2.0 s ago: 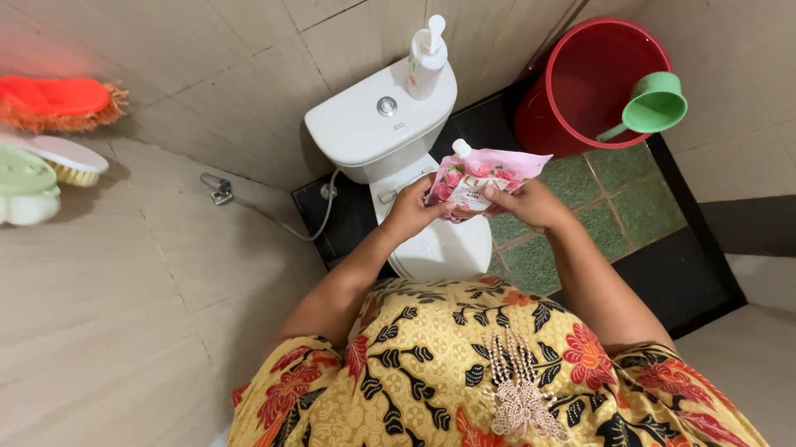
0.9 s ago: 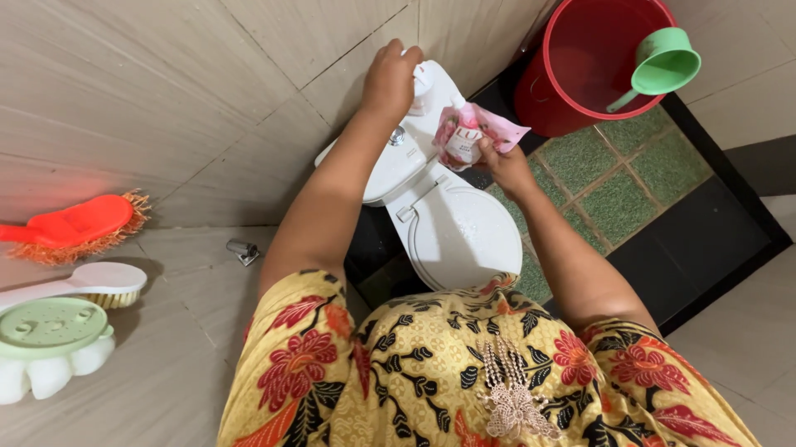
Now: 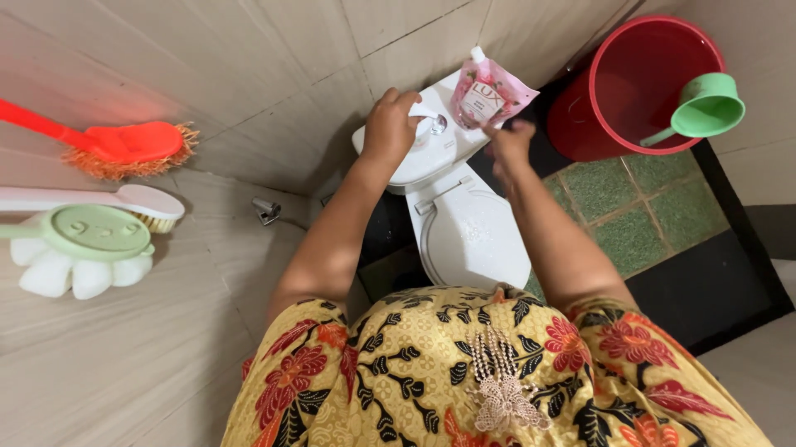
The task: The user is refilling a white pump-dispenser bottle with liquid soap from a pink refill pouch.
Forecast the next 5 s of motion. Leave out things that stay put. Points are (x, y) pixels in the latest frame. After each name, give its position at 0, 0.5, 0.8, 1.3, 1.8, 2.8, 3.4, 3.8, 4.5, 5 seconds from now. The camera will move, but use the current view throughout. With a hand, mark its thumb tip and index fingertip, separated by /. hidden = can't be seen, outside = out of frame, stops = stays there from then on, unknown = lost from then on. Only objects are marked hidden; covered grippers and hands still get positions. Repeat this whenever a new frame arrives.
white dispenser bottle: (412, 132) (408, 128) (409, 136) (416, 173) (412, 168) (403, 158) (397, 156) (387, 152) (383, 146) (378, 141)
white pump head with tube: (420, 112) (418, 106) (418, 108) (432, 117) (425, 120) (418, 109) (420, 109) (443, 108) (488, 121) (471, 132)
left hand: (418, 117)/(418, 98) (434, 143)/(408, 84) (437, 152)/(409, 109) (438, 172)/(434, 120) (445, 162)/(425, 115) (438, 166)/(420, 123) (430, 166)/(410, 125) (421, 162)/(397, 123) (414, 157)/(382, 122) (410, 154)/(374, 125)
right hand: (483, 123)/(511, 121) (409, 127)/(420, 106) (405, 130)/(422, 111) (432, 148)/(424, 124) (438, 137)/(474, 46) (433, 119)/(460, 47) (443, 104)/(464, 45) (459, 95)/(491, 55) (514, 103)/(538, 95) (497, 125)/(496, 134)

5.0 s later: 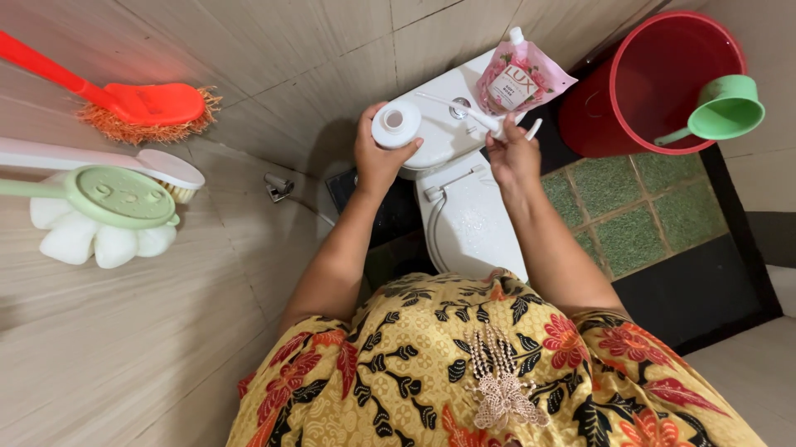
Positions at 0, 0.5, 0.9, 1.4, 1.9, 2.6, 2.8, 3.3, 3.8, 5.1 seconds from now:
pink soap refill pouch: (519, 81) (519, 81) (519, 81) (519, 81) (538, 87) hidden hidden hidden (576, 352) (583, 418)
white dispenser bottle: (396, 127) (402, 132) (411, 130) (422, 124) (410, 129) stops
white pump head with tube: (493, 123) (469, 121) (472, 120) (448, 134) stops
small white pouch cap: (516, 35) (516, 35) (516, 35) (516, 35) (518, 40) (484, 176) (477, 178) (489, 145) (514, 181) hidden
left hand: (420, 139)/(385, 106) (423, 149)/(390, 116) (430, 149)/(399, 113) (440, 144)/(412, 106) (444, 155)/(393, 94) (470, 130)/(470, 116) (464, 131)/(459, 126) (472, 139)/(469, 119) (488, 166)/(487, 160) (496, 176)/(501, 171)
right hand: (511, 115)/(509, 123) (475, 114)/(481, 122) (471, 124)/(496, 125) (497, 128)/(534, 124) (528, 90)/(526, 83) (526, 130)/(523, 125) (523, 134)/(520, 127) (529, 143)/(520, 138) (512, 164)/(537, 152) (500, 172)/(521, 174)

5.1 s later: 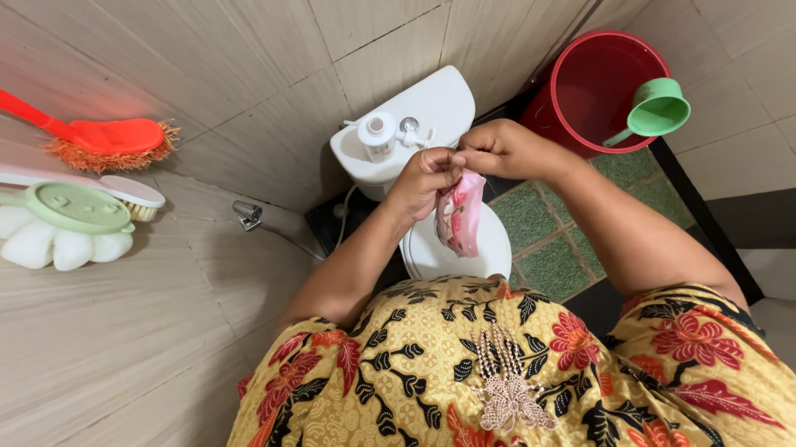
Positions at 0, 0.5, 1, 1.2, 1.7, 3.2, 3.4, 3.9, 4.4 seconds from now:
pink soap refill pouch: (460, 212) (478, 198) (488, 165) (496, 158) (494, 162) (564, 222) (549, 201) (473, 157) (453, 148)
small white pouch cap: hidden (478, 150) (461, 134) (462, 130) (455, 130) hidden (430, 115) hidden hidden
left hand: (460, 171)/(463, 165) (466, 167)/(467, 163) (457, 152)/(457, 149) (459, 148)/(461, 146) (469, 156)/(452, 106) (438, 105)/(429, 97) (465, 137)/(465, 130) (467, 196)/(456, 172) (463, 184)/(449, 166)
right hand: (461, 164)/(481, 164) (477, 160)/(467, 145) (493, 219)/(486, 174) (481, 194)/(482, 160) (498, 171)/(489, 153) (579, 225)/(573, 214) (561, 203)/(557, 193) (487, 160)/(487, 158) (462, 149)/(463, 145)

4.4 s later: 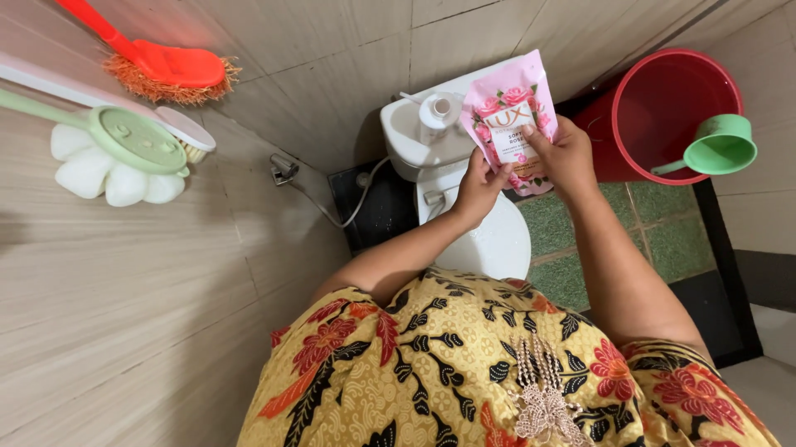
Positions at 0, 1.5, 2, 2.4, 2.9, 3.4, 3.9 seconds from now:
pink soap refill pouch: (511, 124) (502, 106) (495, 100) (489, 92) (481, 83) (473, 79) (466, 75)
left hand: (511, 164)/(501, 143) (515, 145)/(513, 131) (515, 140)/(512, 127) (516, 133)/(517, 118) (515, 126)/(515, 113) (519, 125)/(513, 105) (518, 119)/(511, 104)
right hand: (526, 126)/(526, 123) (512, 106)/(535, 99) (504, 101)/(531, 99) (501, 94)/(527, 91) (492, 87)/(516, 85) (486, 80)/(508, 74) (482, 80)/(497, 71)

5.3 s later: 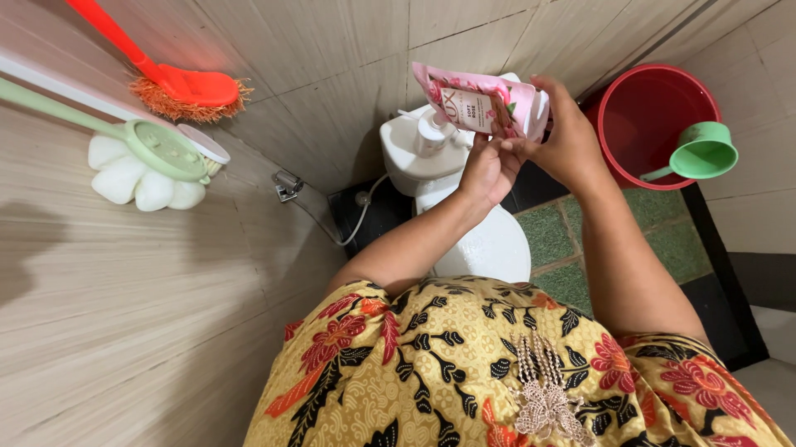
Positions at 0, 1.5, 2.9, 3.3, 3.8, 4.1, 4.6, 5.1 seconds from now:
pink soap refill pouch: (481, 103) (502, 109) (497, 104) (490, 105) (490, 102) (491, 103) (490, 106) (493, 109)
left hand: (511, 133)/(506, 113) (528, 90)/(548, 78) (512, 85)/(517, 69) (512, 85)/(525, 71) (526, 86)/(530, 69) (533, 75)/(530, 65) stops
right hand: (506, 147)/(537, 79) (522, 111)/(552, 82) (521, 110)/(541, 79) (525, 104)/(526, 103) (526, 99)/(532, 103) (520, 86)/(524, 76) (522, 83)/(524, 86) (522, 96)/(521, 85)

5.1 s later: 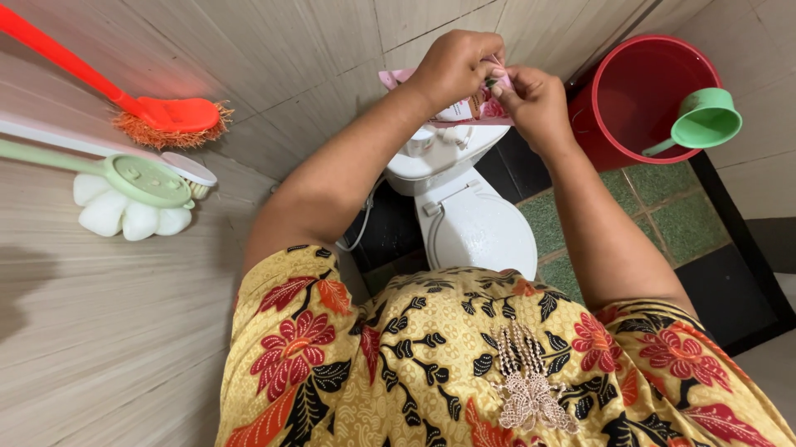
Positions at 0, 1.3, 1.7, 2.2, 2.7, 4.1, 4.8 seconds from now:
pink soap refill pouch: (465, 104) (466, 99) (471, 99) (466, 102) (465, 90) (465, 81) (464, 80)
left hand: (500, 69)/(494, 59) (490, 69)/(482, 65) (488, 66)/(482, 69) (492, 83)/(482, 67) (459, 93)/(450, 77) (460, 72)/(449, 67) (459, 72)/(448, 69)
right hand: (493, 88)/(491, 78) (499, 75)/(499, 66) (494, 75)/(500, 81) (499, 79)/(509, 84) (500, 87)/(496, 81) (514, 68)/(507, 68) (512, 67)/(506, 69)

